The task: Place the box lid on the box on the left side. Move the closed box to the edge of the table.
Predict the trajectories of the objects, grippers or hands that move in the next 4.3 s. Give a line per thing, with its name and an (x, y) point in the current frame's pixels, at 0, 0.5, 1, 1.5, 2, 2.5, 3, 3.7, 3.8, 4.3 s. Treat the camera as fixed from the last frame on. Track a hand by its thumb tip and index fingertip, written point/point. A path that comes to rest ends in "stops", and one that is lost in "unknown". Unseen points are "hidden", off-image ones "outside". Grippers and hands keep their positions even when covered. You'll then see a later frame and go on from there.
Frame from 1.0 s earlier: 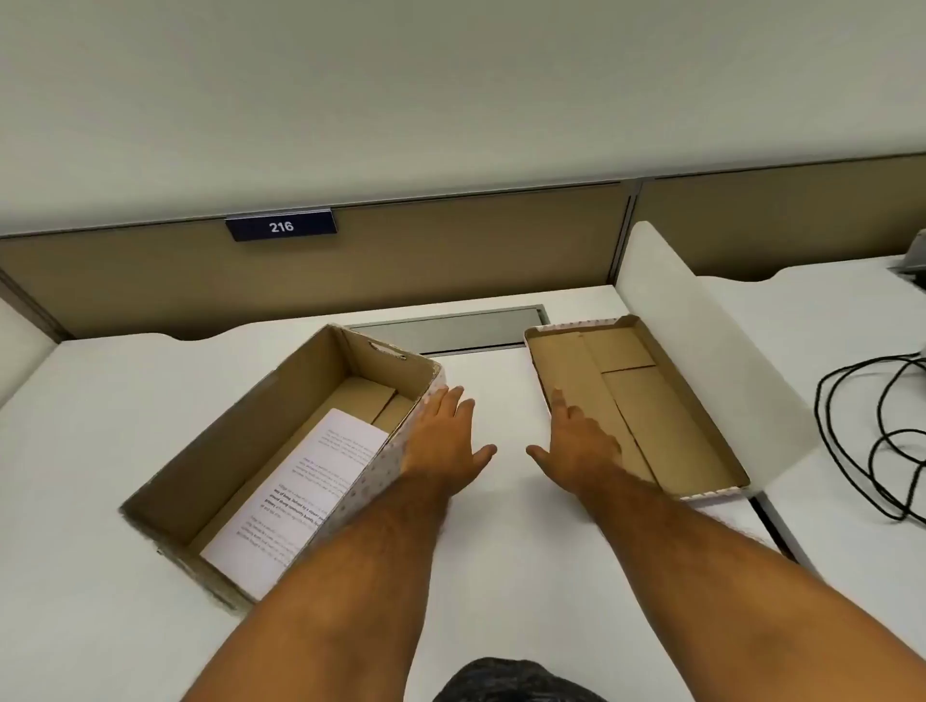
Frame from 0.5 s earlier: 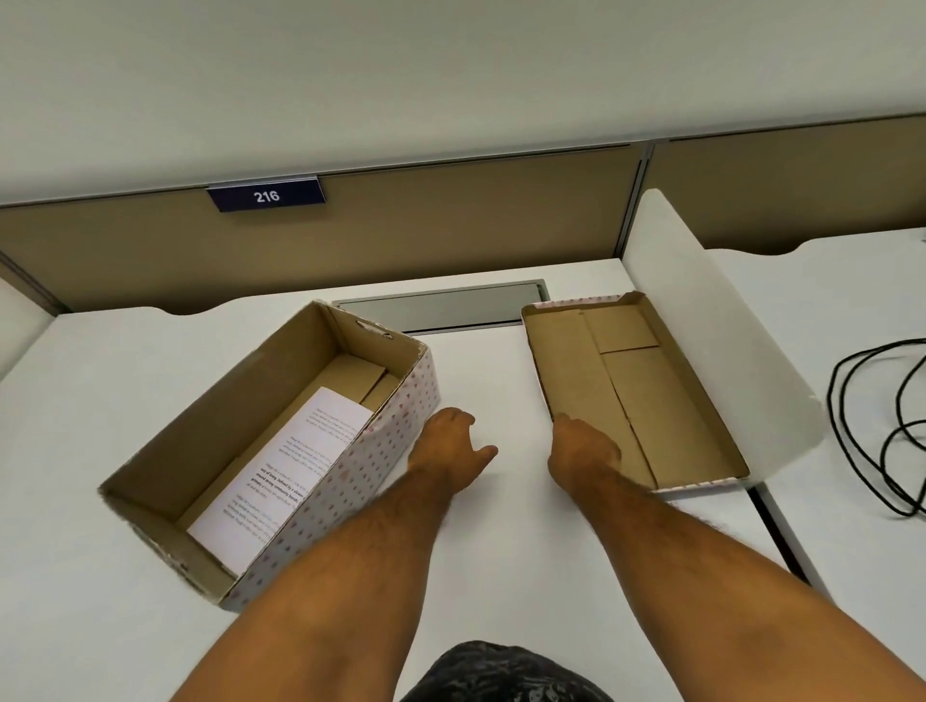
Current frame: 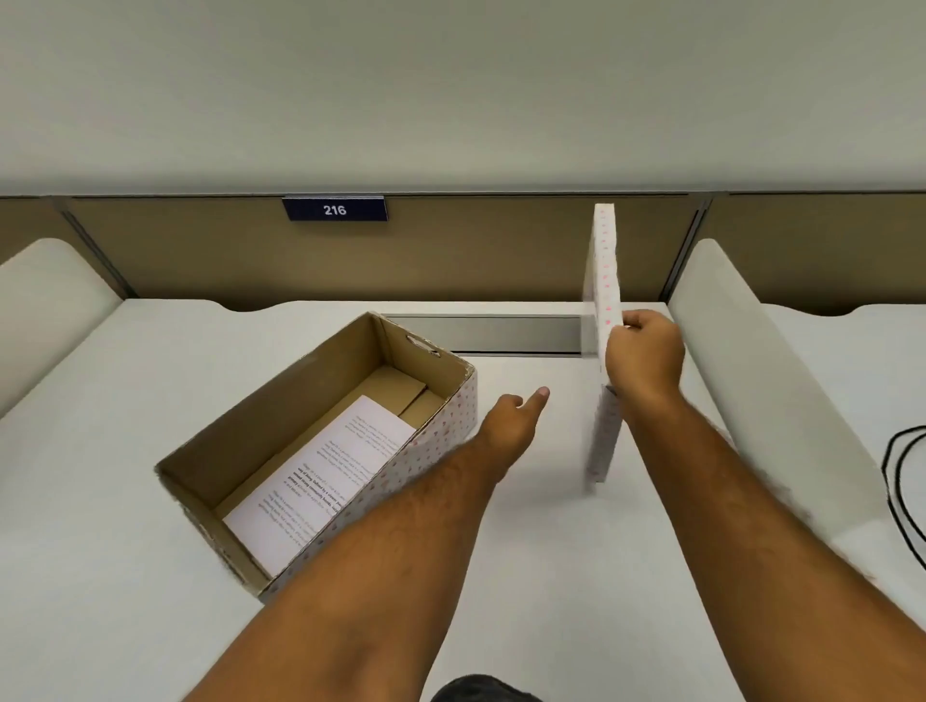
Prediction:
white box lid with pink hearts: (602, 336) (450, 259) (307, 368) (281, 431) (287, 440) (292, 440) (296, 438) (301, 443) (299, 442) (237, 382)
heart-patterned cardboard box: (321, 452) (321, 452) (321, 452) (321, 452) (321, 452) (321, 452) (267, 547) (272, 552) (270, 549) (216, 489)
left hand: (542, 386)/(520, 402) (413, 303)/(434, 338) (278, 346)/(277, 361) (260, 392)/(256, 382) (253, 418)/(255, 400) (270, 423)/(261, 372) (278, 429)/(268, 380) (277, 418)/(266, 379) (276, 418)/(266, 379) (201, 367)/(201, 336)
right hand: (618, 325)/(615, 318) (502, 250)/(483, 242) (346, 408)/(366, 430) (302, 484)/(342, 509) (313, 510)/(358, 522) (333, 450)/(400, 444) (335, 458)/(390, 456) (342, 462)/(392, 458) (344, 462)/(392, 456) (276, 392)/(323, 385)

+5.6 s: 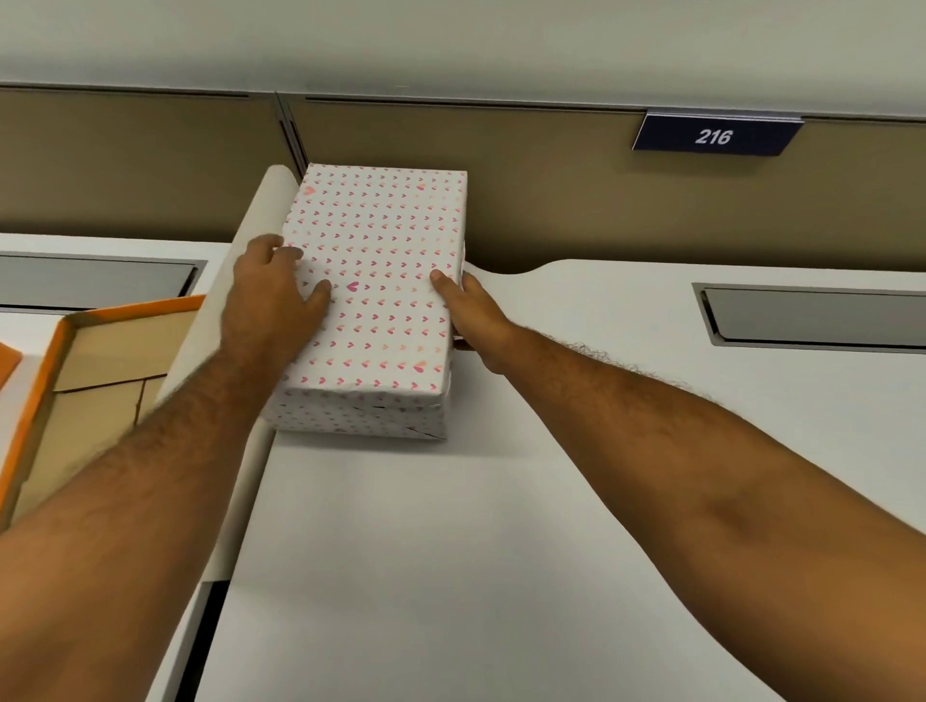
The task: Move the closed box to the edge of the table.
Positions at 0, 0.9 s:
left hand: (330, 284)/(295, 256) (379, 294)/(331, 266)

